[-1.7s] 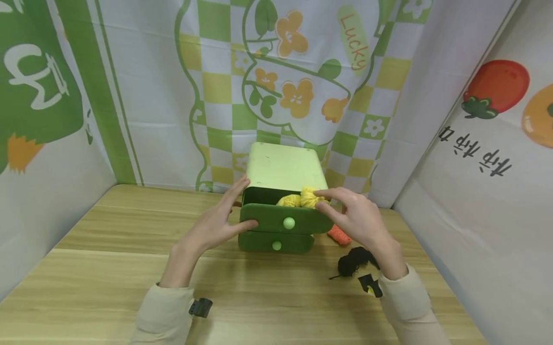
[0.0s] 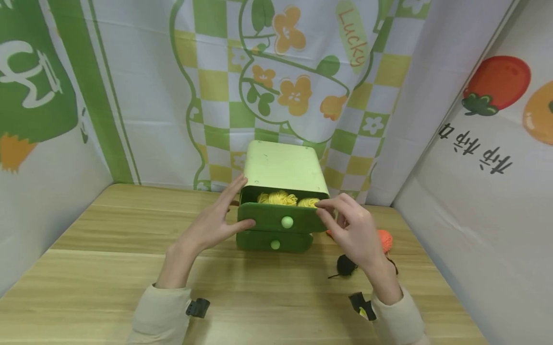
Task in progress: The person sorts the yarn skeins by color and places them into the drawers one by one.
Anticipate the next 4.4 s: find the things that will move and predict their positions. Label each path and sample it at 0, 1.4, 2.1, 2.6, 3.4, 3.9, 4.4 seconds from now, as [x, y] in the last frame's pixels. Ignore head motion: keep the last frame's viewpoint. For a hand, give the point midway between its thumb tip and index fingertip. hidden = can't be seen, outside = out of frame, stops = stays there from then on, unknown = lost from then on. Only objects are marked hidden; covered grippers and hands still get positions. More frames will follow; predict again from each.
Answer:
green top drawer with round knob: [285, 218] [286, 218] [286, 217] [286, 216] [285, 205] [284, 200] [284, 200]
right hand: [309, 210] [283, 228] [281, 228] [281, 226] [280, 221] stops

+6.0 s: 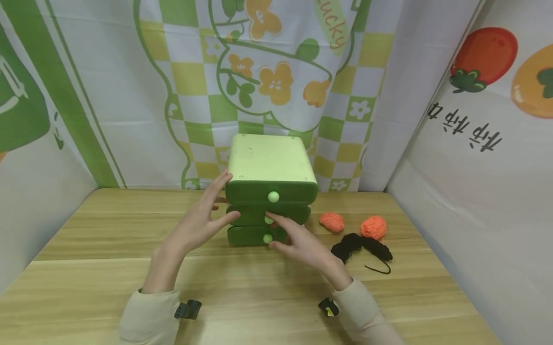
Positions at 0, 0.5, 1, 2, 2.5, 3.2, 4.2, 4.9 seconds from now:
green middle drawer with round knob: [268, 217] [268, 217] [268, 217] [268, 216] [269, 218] [270, 226] [271, 250] [272, 258]
right hand: [261, 227] [260, 228] [257, 227] [259, 225] [261, 226] [262, 233] [269, 257] [270, 266]

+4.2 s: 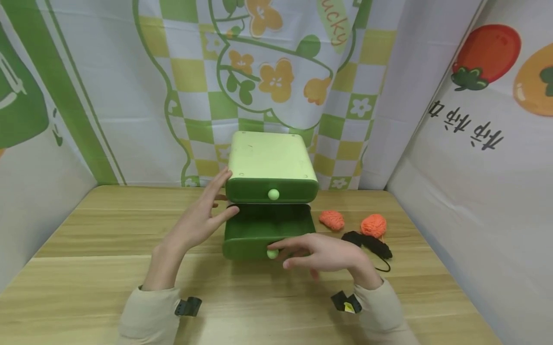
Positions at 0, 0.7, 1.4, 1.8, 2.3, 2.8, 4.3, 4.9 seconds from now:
green middle drawer with round knob: [271, 248] [271, 255] [271, 259] stops
right hand: [268, 255] [269, 263] [269, 268] [268, 269] [270, 270] [279, 253] [315, 220] [321, 219]

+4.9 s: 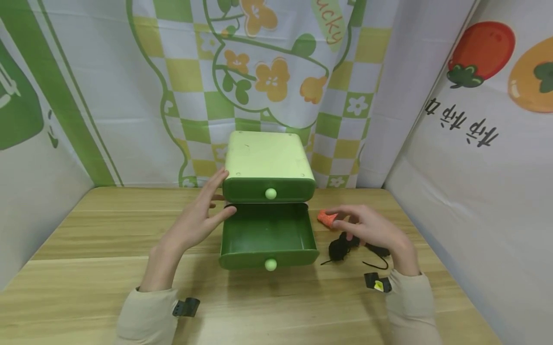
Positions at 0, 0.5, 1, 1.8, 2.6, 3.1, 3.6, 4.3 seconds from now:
thick black yarn skein: [342, 246] [342, 246] [342, 246] [342, 245] [343, 245] [341, 243] [342, 240] [339, 228]
right hand: [319, 218] [324, 220] [332, 224] [333, 235] [331, 242] [331, 241] [333, 238] [330, 229]

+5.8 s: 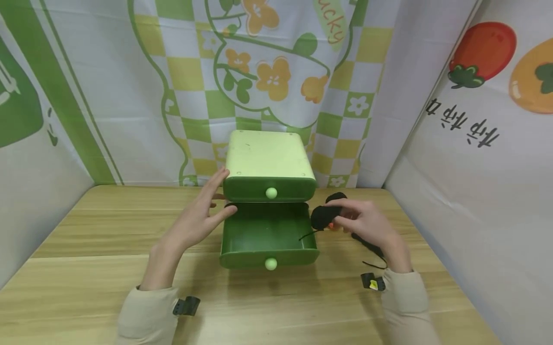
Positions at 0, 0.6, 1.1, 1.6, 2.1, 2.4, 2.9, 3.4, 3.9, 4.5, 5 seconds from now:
thick black yarn skein: [329, 212] [308, 222] [298, 227] [292, 232] [288, 238] stops
right hand: [320, 213] [301, 221] [292, 227] [286, 230] [284, 234] [286, 234] [289, 233] [297, 226] [309, 221] [321, 219] [326, 221]

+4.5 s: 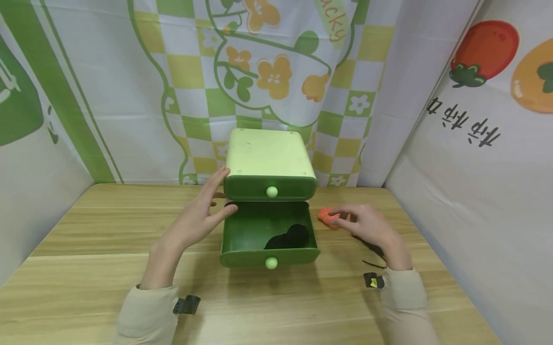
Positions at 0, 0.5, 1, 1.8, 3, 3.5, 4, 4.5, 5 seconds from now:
thin black yarn skein: [372, 246] [372, 246] [372, 246] [372, 246] [373, 242] [371, 240] [366, 232] [362, 223] [359, 218]
right hand: [321, 218] [327, 220] [335, 221] [347, 224] [355, 236] [354, 234] [349, 226] [345, 217] [341, 212]

